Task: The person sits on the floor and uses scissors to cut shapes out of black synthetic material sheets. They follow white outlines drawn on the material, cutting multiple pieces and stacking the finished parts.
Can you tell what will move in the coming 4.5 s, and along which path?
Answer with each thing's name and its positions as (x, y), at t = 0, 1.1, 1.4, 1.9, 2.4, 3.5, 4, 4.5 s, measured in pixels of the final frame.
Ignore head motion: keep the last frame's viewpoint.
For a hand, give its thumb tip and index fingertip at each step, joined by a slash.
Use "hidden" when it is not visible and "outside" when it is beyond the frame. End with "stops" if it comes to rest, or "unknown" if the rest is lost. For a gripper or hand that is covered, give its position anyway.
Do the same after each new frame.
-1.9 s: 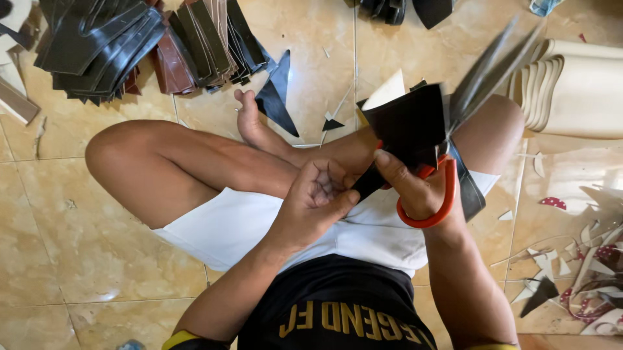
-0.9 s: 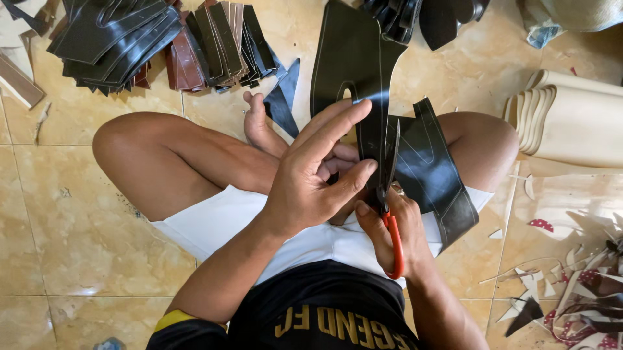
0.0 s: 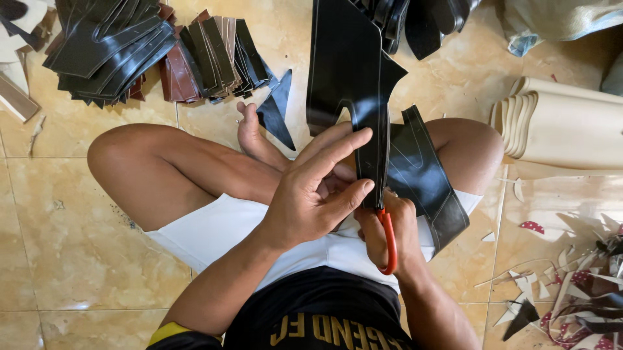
red-handled scissors: (379, 202) (376, 204) (374, 206) (389, 204) (356, 205) (375, 208) (364, 206) (381, 208)
black U-shaped leather piece: (350, 73) (332, 136) (333, 136) (303, 118) (304, 110) (314, 113) (248, 99) hidden
left hand: (365, 188)/(362, 137) (355, 167)/(318, 85) (355, 175)/(317, 96) (313, 139)/(305, 100) (319, 130)/(316, 127) (330, 142)/(325, 140) (275, 117)/(277, 112) unknown
right hand: (363, 209)/(363, 213) (353, 218)/(356, 210) (350, 220)/(359, 216) (370, 203)/(364, 217) (340, 215)/(347, 220) (363, 215)/(379, 227) (359, 217)/(374, 222) (369, 215)/(377, 214)

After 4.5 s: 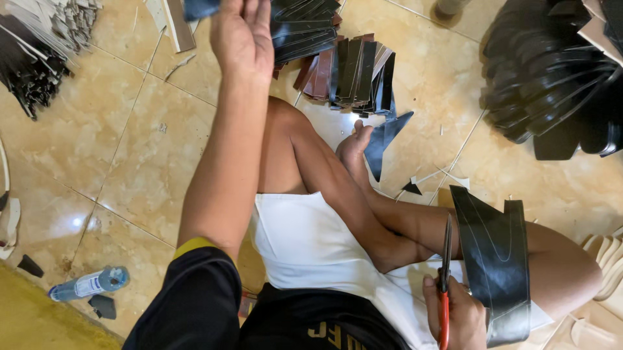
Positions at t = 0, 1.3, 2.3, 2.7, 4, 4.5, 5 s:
red-handled scissors: (444, 280) outside (423, 334) (432, 324) (441, 297) (435, 299) (457, 290)
black leather sheet with white outlines: (494, 262) (471, 250) (412, 238) (413, 206) (521, 196) (522, 198) (524, 205)
right hand: (429, 280)/(436, 283) outside (413, 332)/outside (421, 322)/(411, 340) (421, 302)/(424, 289) (419, 294)/(419, 312) (435, 295)/(431, 291)

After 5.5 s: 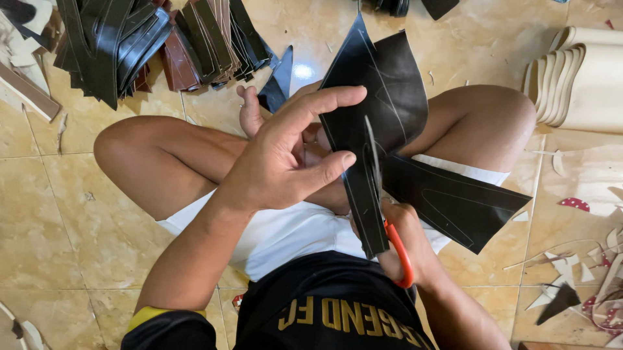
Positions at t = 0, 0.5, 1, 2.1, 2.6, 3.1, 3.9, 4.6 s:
red-handled scissors: (381, 202) (377, 211) (377, 246) (394, 254) (393, 190) (390, 190) (380, 191) (369, 212)
black leather sheet with white outlines: (370, 112) (356, 137) (346, 202) (365, 152) (364, 187) (367, 229) (201, 32) (291, 75)
left hand: (345, 160)/(351, 94) (309, 166)/(288, 96) (326, 217)/(364, 152) (356, 179)/(343, 117) (362, 184)/(348, 128) (370, 175)/(360, 122) (212, 82)/(200, 68) (335, 171)/(335, 109)
right hand: (365, 230)/(363, 230) (376, 238)/(370, 247) (389, 281)/(390, 287) (369, 251)/(366, 259) (385, 195)/(368, 191) (360, 200)/(370, 185) (362, 198)/(362, 216) (345, 221)/(354, 211)

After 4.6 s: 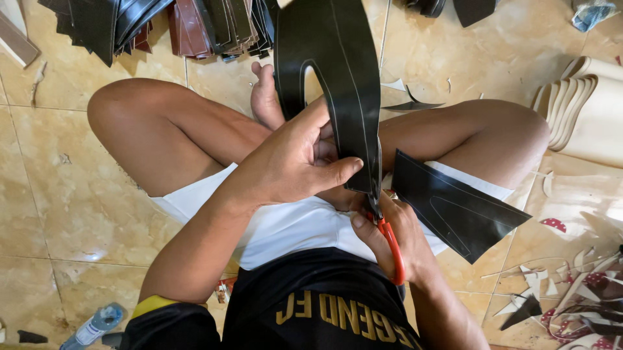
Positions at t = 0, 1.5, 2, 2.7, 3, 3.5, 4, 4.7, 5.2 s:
red-handled scissors: (377, 212) (378, 224) (391, 197) (396, 184) (393, 192) (369, 205) (375, 202) (389, 212) (389, 212)
black leather sheet with white outlines: (331, 58) (366, 106) (380, 127) (394, 158) (389, 158) (352, 75) (357, 79) (357, 100) (337, 104)
left hand: (360, 167)/(369, 103) (360, 144)/(341, 73) (384, 178)/(379, 104) (383, 175)/(385, 125) (359, 171)/(365, 133) (337, 131)/(329, 73) (345, 140)/(335, 84) (341, 146)/(351, 83) (329, 150)/(338, 94)
right hand: (353, 218)/(360, 209) (361, 233)/(367, 240) (360, 214)/(365, 205) (369, 197)/(378, 194) (371, 195)/(372, 200) (356, 220)/(358, 219) (359, 213)/(365, 222) (373, 227)/(383, 230) (378, 220)/(395, 232)

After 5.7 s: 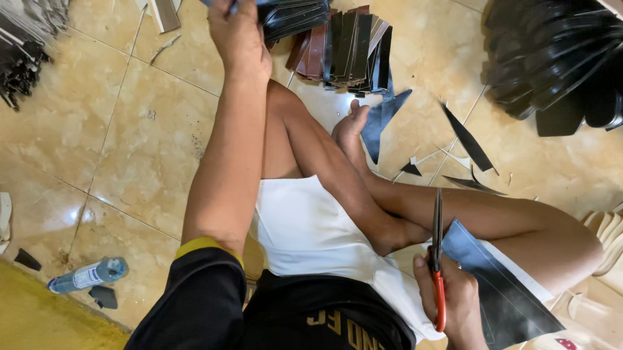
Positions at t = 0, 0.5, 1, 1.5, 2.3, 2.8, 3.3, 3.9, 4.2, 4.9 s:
red-handled scissors: (435, 262) outside outside (516, 286) (443, 274) (460, 271) (450, 265) (469, 255) (476, 283) (447, 256)
black tapered leather piece with white outline: (501, 292) (498, 299) (481, 326) (490, 161) (501, 151) (495, 171) (494, 177) (500, 212) (454, 227) (524, 162)
right hand: (419, 260)/(427, 268) (565, 337)/(577, 347) outside/(555, 332) (505, 280)/(477, 273) (427, 271)/(421, 276) (437, 264)/(442, 265) (432, 269)/(426, 284) (443, 251)/(438, 257) (455, 285)/(454, 271) (430, 253)/(414, 263)

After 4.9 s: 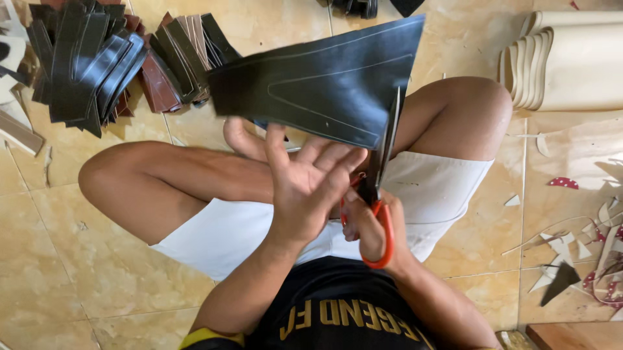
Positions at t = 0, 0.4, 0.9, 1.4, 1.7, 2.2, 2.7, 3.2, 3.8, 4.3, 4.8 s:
red-handled scissors: (372, 190) (359, 202) (364, 199) (356, 203) (359, 192) (358, 203) (357, 196) (362, 232) (367, 234) (376, 240) (378, 240)
black tapered leather piece with white outline: (326, 83) (305, 58) (348, 82) (322, 78) (344, 97) (339, 117) (328, 144) (324, 199) (357, 135) (341, 128) (336, 132)
left hand: (336, 165)/(294, 104) (316, 135)/(265, 80) (331, 161)/(320, 87) (315, 141)/(288, 63) (330, 162)/(311, 85) (314, 144)/(297, 78) (285, 150)/(248, 91) (303, 210)/(318, 122) (316, 218)/(316, 147) (326, 214)/(309, 139) (325, 176)/(303, 123)
right hand: (354, 197)/(351, 213) (345, 218)/(337, 222) (344, 212)/(349, 204) (343, 215)/(356, 227) (342, 210)/(348, 208) (346, 225)/(354, 215) (356, 220)/(349, 229) (373, 259)/(378, 266) (384, 274)/(385, 279) (366, 269)/(357, 265) (358, 245)/(358, 254)

